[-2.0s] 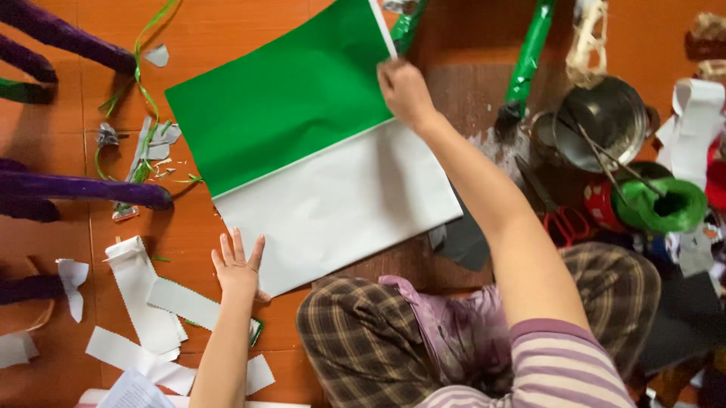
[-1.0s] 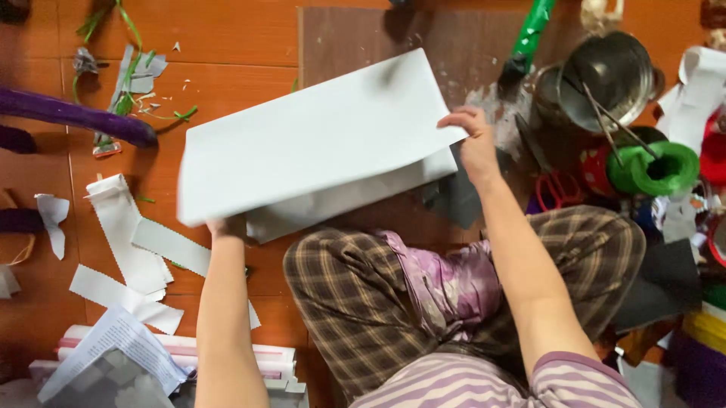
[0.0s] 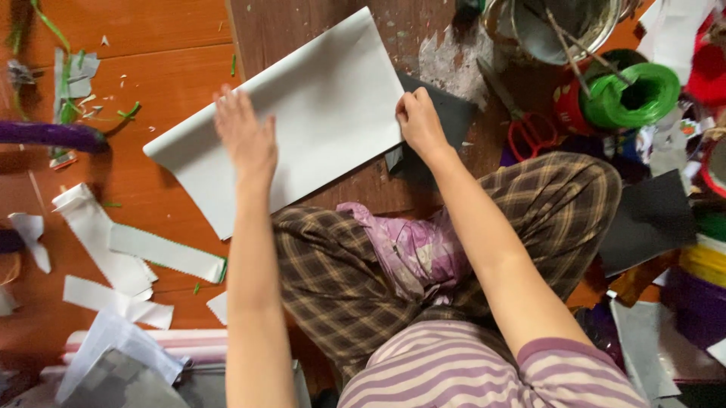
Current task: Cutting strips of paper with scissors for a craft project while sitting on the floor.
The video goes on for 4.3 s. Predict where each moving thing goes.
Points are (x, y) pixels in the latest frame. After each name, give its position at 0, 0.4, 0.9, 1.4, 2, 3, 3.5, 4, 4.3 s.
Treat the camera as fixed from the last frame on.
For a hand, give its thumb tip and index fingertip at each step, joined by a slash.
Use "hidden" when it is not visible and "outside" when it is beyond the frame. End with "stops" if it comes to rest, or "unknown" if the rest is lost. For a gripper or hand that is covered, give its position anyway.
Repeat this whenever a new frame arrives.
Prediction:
large white and green paper sheet: (284, 127) (281, 133) (279, 152) (283, 147) (271, 143) (258, 129) (305, 103) (357, 107) (355, 95)
red-handled scissors: (520, 117) (520, 117) (520, 117) (520, 117) (520, 117) (520, 117) (485, 107) (473, 92) (471, 90)
left hand: (270, 121)/(237, 93) (289, 99)/(257, 72) (278, 115)/(255, 87) (208, 143)/(170, 128) (197, 169)/(171, 159) (195, 214)/(186, 205) (230, 181)/(214, 173) (292, 168)/(279, 161) (287, 162)/(272, 153)
right hand: (400, 116)/(401, 114) (396, 124)/(401, 120) (284, 99)/(274, 65) (324, 70)/(329, 26) (343, 130)/(338, 102) (383, 105)/(377, 94) (478, 109)/(478, 104) (454, 88)/(458, 70) (446, 82)/(442, 66)

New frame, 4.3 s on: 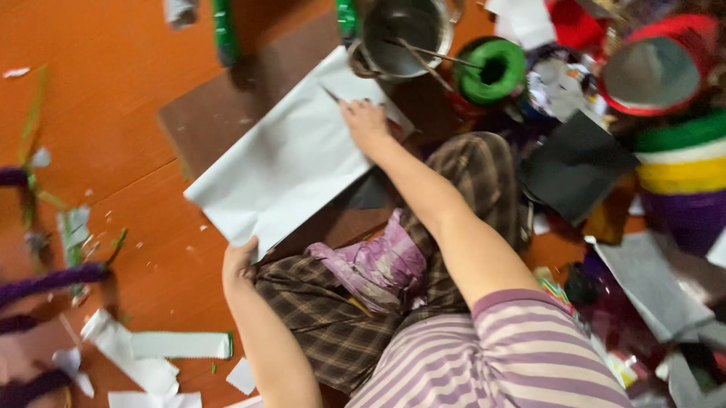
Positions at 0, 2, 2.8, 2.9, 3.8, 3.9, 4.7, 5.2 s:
large white and green paper sheet: (293, 156) (274, 150) (270, 150) (269, 149) (261, 155) (258, 155) (255, 158) (261, 155)
black square paper sheet: (576, 164) (576, 164) (563, 167) (561, 167) (575, 187) stops
left hand: (254, 234)/(242, 232) (221, 223)/(211, 216) (217, 226)/(206, 222) (217, 224)/(206, 221) (210, 230)/(202, 230) stops
right hand: (352, 116)/(341, 106) (466, 199)/(456, 199) (537, 209)/(535, 186) (545, 209)/(540, 190) (429, 167)/(428, 141) (420, 160)/(424, 138) (476, 180)/(482, 169) (518, 194)/(529, 178)

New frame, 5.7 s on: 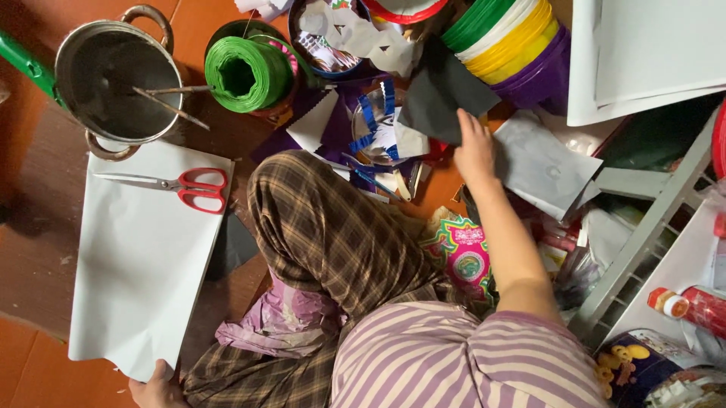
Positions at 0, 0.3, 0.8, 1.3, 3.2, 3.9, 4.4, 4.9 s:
large white and green paper sheet: (147, 258) (152, 256) (152, 263) (180, 234) hidden (166, 249) (181, 223) (156, 221)
black-handled pinking shears: hidden hidden hidden hidden hidden (450, 191) (333, 227) (264, 304)
black square paper sheet: (445, 96) (483, 65) (425, 74) stops
gold foil paper sheet: (471, 100) (471, 84) hidden hidden hidden hidden hidden hidden
left hand: (159, 362)/(141, 359) (160, 360)/(144, 361) (160, 370)/(149, 366) (181, 327)/(164, 330) unknown
right hand: (464, 150)/(463, 111) (498, 117)/(495, 116) (440, 158)/(453, 114) (268, 233)/(247, 216) (496, 204)/(502, 204) (466, 215)/(454, 197) (358, 234)/(337, 230) (274, 323)/(264, 301)

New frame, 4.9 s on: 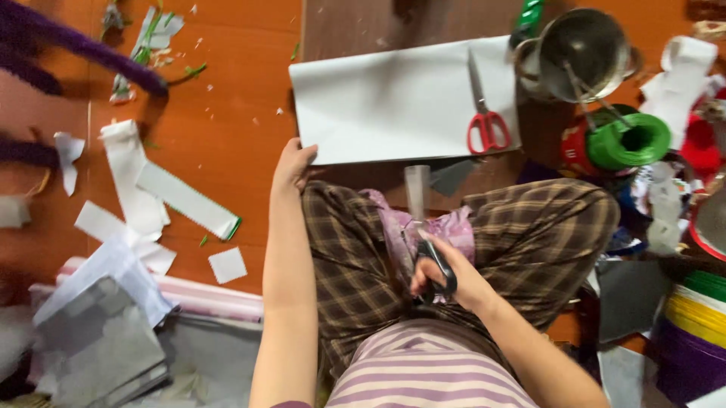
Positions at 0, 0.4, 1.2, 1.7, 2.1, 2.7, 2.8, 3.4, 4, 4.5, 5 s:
large white and green paper sheet: (405, 102) (413, 95) (416, 96) (415, 99) (412, 102) (410, 106) (410, 105) (415, 107) (411, 109) (416, 108) (422, 105)
black-handled pinking shears: (424, 247) (364, 199) (360, 189) (357, 177) (351, 162) (345, 150) (343, 138) (339, 122) (334, 108) (332, 90) (369, 144)
left hand: (315, 147)/(307, 140) (327, 148)/(316, 135) (344, 155)/(318, 130) (346, 157)/(319, 134) (334, 139)/(312, 117) (333, 136)/(305, 111) (334, 137)/(306, 111) (337, 139)/(313, 111) (329, 146)/(309, 112) (329, 144)/(309, 111) (283, 148)/(258, 122)
right hand: (418, 266)/(419, 244) (365, 190)/(363, 222) (350, 199)/(355, 202) (342, 181)/(350, 189) (342, 152)/(345, 168) (335, 148)/(341, 162) (325, 132)/(334, 148) (315, 128)/(332, 108) (311, 115)/(327, 92) (309, 97)/(330, 73) (355, 168)/(364, 129)

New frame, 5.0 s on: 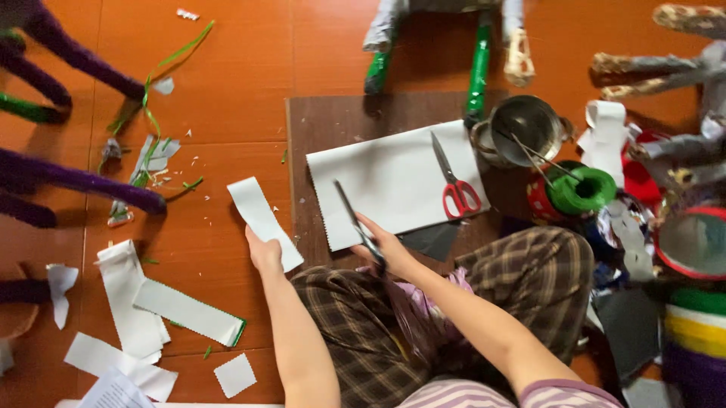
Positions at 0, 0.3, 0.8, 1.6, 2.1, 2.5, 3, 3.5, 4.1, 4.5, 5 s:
large white and green paper sheet: (397, 184) (397, 184) (404, 188) (405, 192) (403, 190) (405, 193) (406, 200) (406, 197) (409, 191) (417, 190) (417, 190)
black-handled pinking shears: (361, 229) (430, 286) (415, 311) (388, 280) (381, 264) (379, 257) (372, 243) (363, 220) (358, 202) (354, 204) (365, 220)
white paper strip with zigzag edge: (263, 221) (270, 245) stops
white paper strip with zigzag edges: hidden hidden hidden hidden hidden hidden hidden hidden hidden (316, 214) (257, 233)
left hand: (274, 241)/(248, 220) (305, 236)/(285, 222) (346, 243)/(335, 243) (367, 255)/(347, 245) (369, 253)/(347, 241) (355, 236)/(325, 214) (354, 241)/(326, 219) (360, 243)/(331, 219) (358, 243)/(331, 218) (331, 239)/(298, 221) (273, 255)/(234, 242)
right hand: (351, 253)/(354, 216) (420, 306)/(421, 268) (416, 314)/(412, 289) (382, 280)/(383, 267) (374, 260)/(375, 255) (372, 263)/(371, 247) (366, 252)/(364, 233) (352, 233)/(358, 212) (343, 216)/(351, 192) (342, 217)/(350, 190) (361, 245)/(361, 209)

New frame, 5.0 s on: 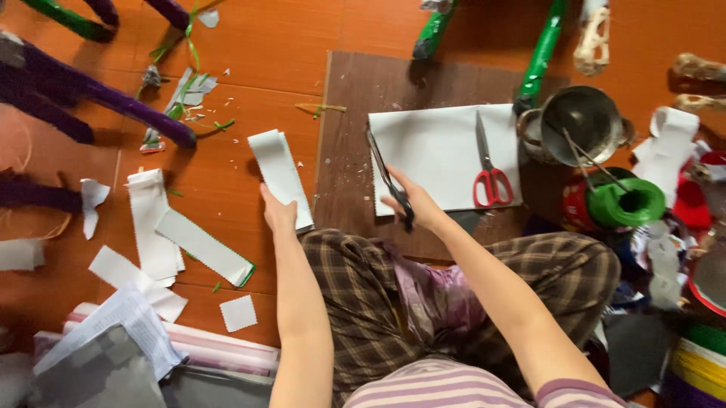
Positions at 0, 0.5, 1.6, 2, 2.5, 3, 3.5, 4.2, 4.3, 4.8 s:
large white and green paper sheet: (446, 159) (440, 175) (433, 155) (432, 157) (434, 159) (427, 162) (429, 169) (430, 177) (430, 175) (426, 171)
black-handled pinking shears: (388, 181) (429, 220) (408, 248) (401, 238) (404, 240) (395, 232) (393, 220) (394, 196) (392, 191) (391, 182)
white paper strip with zigzag edges: (281, 179) (271, 196) stops
left hand: (294, 204)/(259, 185) (373, 211)/(356, 203) (378, 207)/(362, 191) (388, 211)/(371, 195) (386, 211)/(364, 184) (381, 201)/(351, 173) (375, 200)/(351, 169) (377, 206)/(357, 173) stops
right hand: (380, 205)/(387, 170) (420, 240)/(430, 210) (401, 255)/(402, 237) (394, 240)/(396, 227) (390, 251)/(396, 226) (386, 245)/(393, 219) (382, 230)/(390, 205) (379, 207)/(386, 187) (376, 201)/(387, 181) (375, 192)/(388, 175)

